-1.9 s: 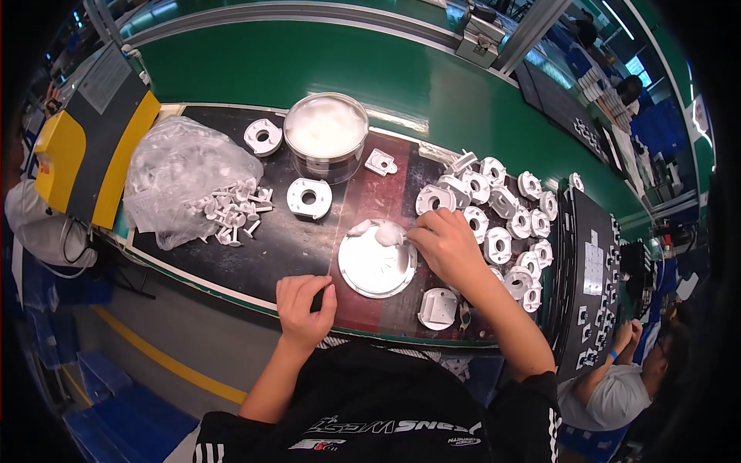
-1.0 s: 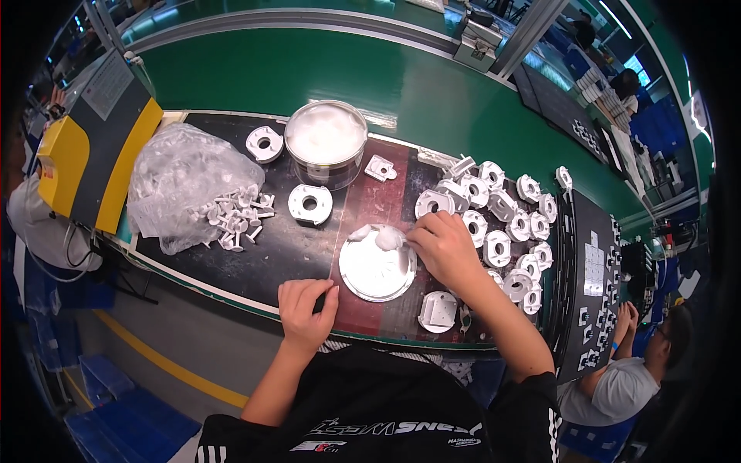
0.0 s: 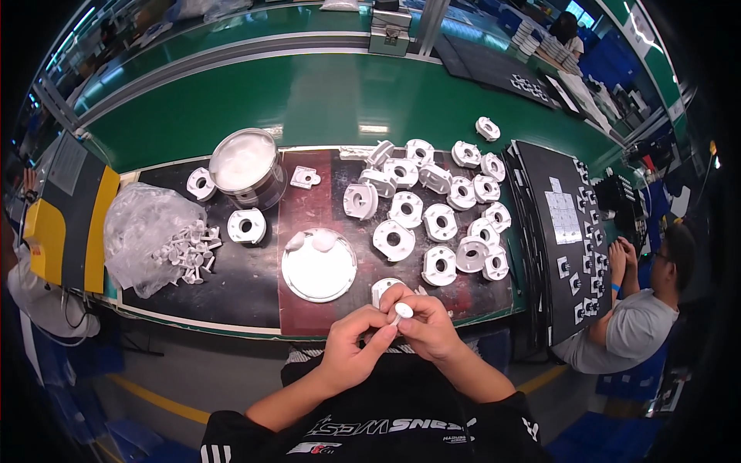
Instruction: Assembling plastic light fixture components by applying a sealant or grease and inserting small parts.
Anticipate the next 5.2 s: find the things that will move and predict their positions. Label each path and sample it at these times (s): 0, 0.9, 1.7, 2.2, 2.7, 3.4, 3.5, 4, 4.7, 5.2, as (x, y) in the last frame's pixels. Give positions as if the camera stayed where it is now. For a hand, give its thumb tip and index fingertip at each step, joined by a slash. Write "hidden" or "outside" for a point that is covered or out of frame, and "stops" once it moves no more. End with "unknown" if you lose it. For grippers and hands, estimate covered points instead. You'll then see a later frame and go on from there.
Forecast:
white plastic housing with square plate: (387, 291) (387, 291) (387, 291) (389, 298) (297, 259) (211, 138) (215, 136) (196, 131) stops
white flat-headed plastic pin: (403, 311) (408, 275) (392, 282) (391, 283) (284, 230) (208, 128) (210, 126) (194, 104) hidden hidden
white round plastic housing: (487, 128) (487, 128) (487, 128) (487, 128) (487, 128) (391, 112) (388, 108) (444, 245) (394, 308) (397, 294)
left hand: (392, 329)/(393, 327) (390, 330)/(387, 318) (385, 325)/(384, 319) (394, 319)/(382, 257) (314, 292)/(278, 205) (218, 155)/(202, 117) (221, 153)/(205, 116) (265, 200)/(263, 150) (374, 324)/(377, 283) (375, 316)/(370, 278)
right hand: (401, 323)/(386, 319) (409, 268)/(409, 265) (394, 279)/(395, 275) (432, 291)/(431, 289) (442, 318)/(440, 319) (384, 133)/(390, 99) (379, 125)/(385, 94) (472, 246)/(415, 206) (551, 317)/(562, 307) (570, 287)/(579, 277)

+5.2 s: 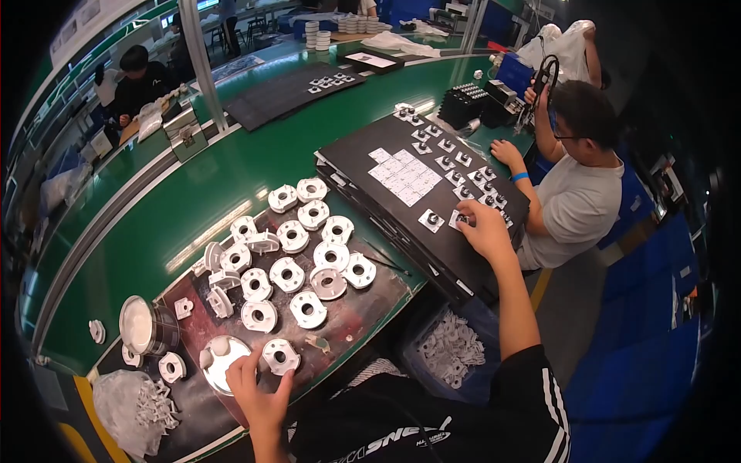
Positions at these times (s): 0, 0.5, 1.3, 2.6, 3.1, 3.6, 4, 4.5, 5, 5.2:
square plate with black lens: (460, 219) (319, 368) (280, 355) (293, 363) stops
left hand: (290, 378)/(259, 355) (328, 385)/(314, 350) (283, 371)/(269, 348) (304, 384)/(284, 361) (309, 381)/(265, 354) (312, 376)/(268, 351) (315, 377)/(276, 356) (315, 378)/(291, 366) stops
right hand: (458, 226)/(460, 210) (330, 372)/(320, 354) (306, 353)/(300, 335) (309, 362)/(300, 342) (305, 372)/(288, 352) (309, 370)/(290, 349) (304, 371)/(289, 352) (311, 370)/(293, 348) (312, 367)/(295, 347) (309, 364)/(292, 346)

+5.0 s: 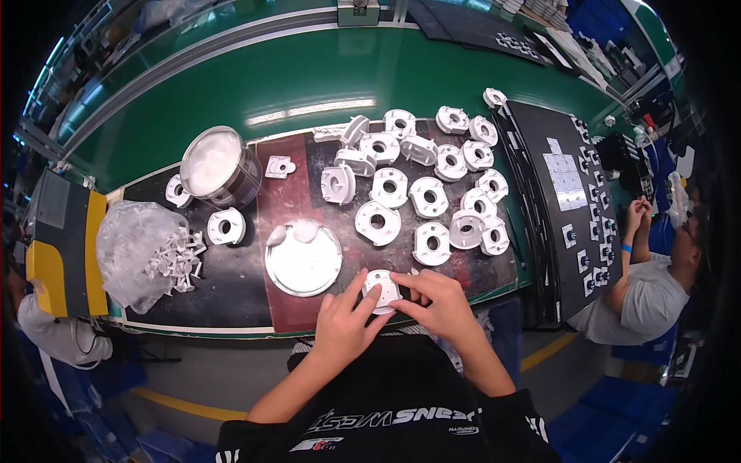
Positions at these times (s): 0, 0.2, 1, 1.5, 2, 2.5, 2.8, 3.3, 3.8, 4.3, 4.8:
white round plastic housing: (381, 292) (379, 291) (383, 292) (382, 289) (381, 288) (365, 288) stops
white flat-headed plastic pin: hidden hidden hidden hidden hidden (210, 278) (311, 322) (316, 274) (317, 230) stops
left hand: (386, 315)/(374, 291) (385, 316)/(374, 287) (385, 317)/(377, 286) (387, 312)/(380, 282) (254, 284)/(246, 271) (215, 291)/(200, 282) (311, 328)/(301, 315) (280, 304)/(269, 296) (269, 298)/(260, 291) stops
right hand: (397, 305)/(394, 276) (397, 302)/(394, 275) (393, 282)/(396, 278) (399, 305)/(391, 287) (401, 300)/(394, 284) (402, 305)/(399, 286) (341, 334)/(319, 310) (345, 271)/(329, 264) (340, 232)/(327, 228) (340, 230)/(328, 227) (334, 229)/(325, 225)

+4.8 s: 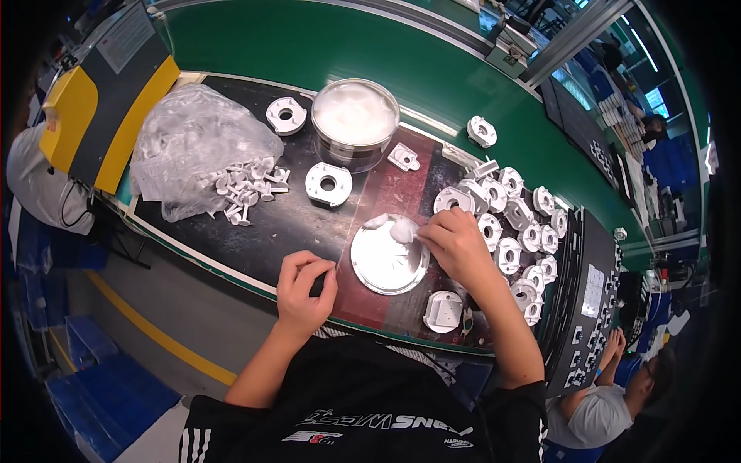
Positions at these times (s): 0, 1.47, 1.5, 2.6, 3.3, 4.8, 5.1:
white round plastic housing: (443, 311) (443, 312) (442, 311) (438, 310) (438, 311) (283, 68) (260, 49)
square plate with black lens: (445, 313) (444, 313) (443, 312) (438, 311) (439, 312) (282, 66) (260, 48)
white flat-headed plastic pin: (412, 235) (486, 314) (482, 311) (464, 297) hidden (279, 37) (259, 35)
left hand: (331, 271)/(330, 263) (436, 341)/(437, 302) (435, 341)/(435, 294) (433, 333)/(432, 287) (434, 332)/(434, 286) (288, 101)/(264, 47) (265, 62)/(247, 44)
right hand: (426, 242)/(422, 235) (478, 311)/(477, 304) (476, 305)/(476, 299) (460, 292)/(460, 286) unknown

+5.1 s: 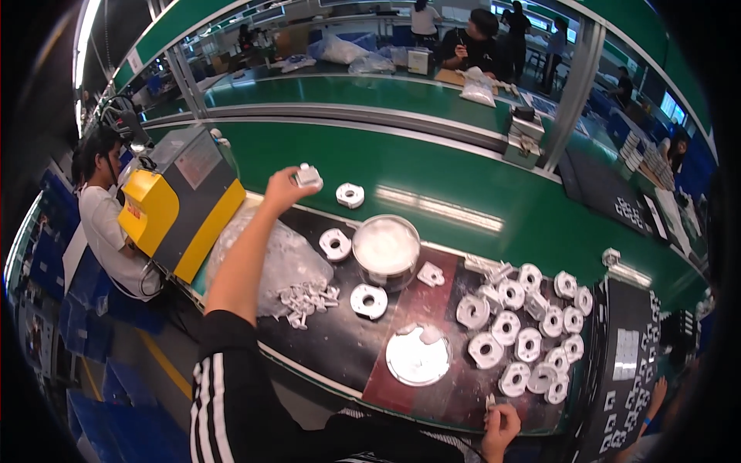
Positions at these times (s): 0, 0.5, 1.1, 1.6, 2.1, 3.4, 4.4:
white round plastic housing: (350, 196) (350, 196) (340, 168) (341, 381) (399, 385) (344, 332) (347, 323)
white round plastic housing: (610, 257) (610, 257) (610, 257) (582, 243) (578, 258) (468, 395) (471, 398)
left hand: (312, 192)/(296, 173) (304, 197)/(294, 162) (322, 185)/(332, 154) (308, 382)/(329, 342) (386, 407)/(375, 372) (344, 345)/(329, 342) (283, 307)/(279, 303)
right hand: (491, 411)/(489, 410) (483, 415)/(482, 413) (487, 408)/(489, 405) (580, 251)/(585, 231) (580, 268)/(583, 260) (454, 411)/(482, 383) (452, 417)/(483, 386)

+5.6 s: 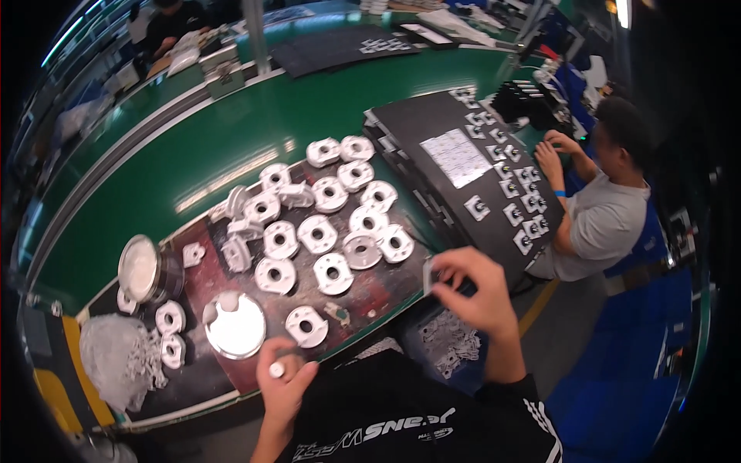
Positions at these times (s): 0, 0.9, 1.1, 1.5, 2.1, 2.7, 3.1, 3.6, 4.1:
white flat-headed plastic pin: (277, 369) (288, 375) (294, 373) (290, 370) (303, 364) stops
square plate with black lens: (433, 275) (316, 365) (317, 356) (321, 329) (317, 325) (317, 330) (320, 332) (315, 330) (314, 330)
left hand: (318, 367)/(295, 345) (329, 378)/(320, 341) (334, 368)/(316, 336) (319, 357)/(294, 330) (321, 350)/(300, 332) (326, 350)/(303, 339) (327, 352)/(301, 338) stops
right hand: (440, 287)/(439, 262) (344, 381)/(348, 369) (336, 374)/(343, 372) (339, 337)/(359, 325) (332, 327)/(347, 309) (333, 331)/(345, 311) (336, 335)/(350, 315) (332, 332)/(344, 311) (326, 333)/(340, 315)

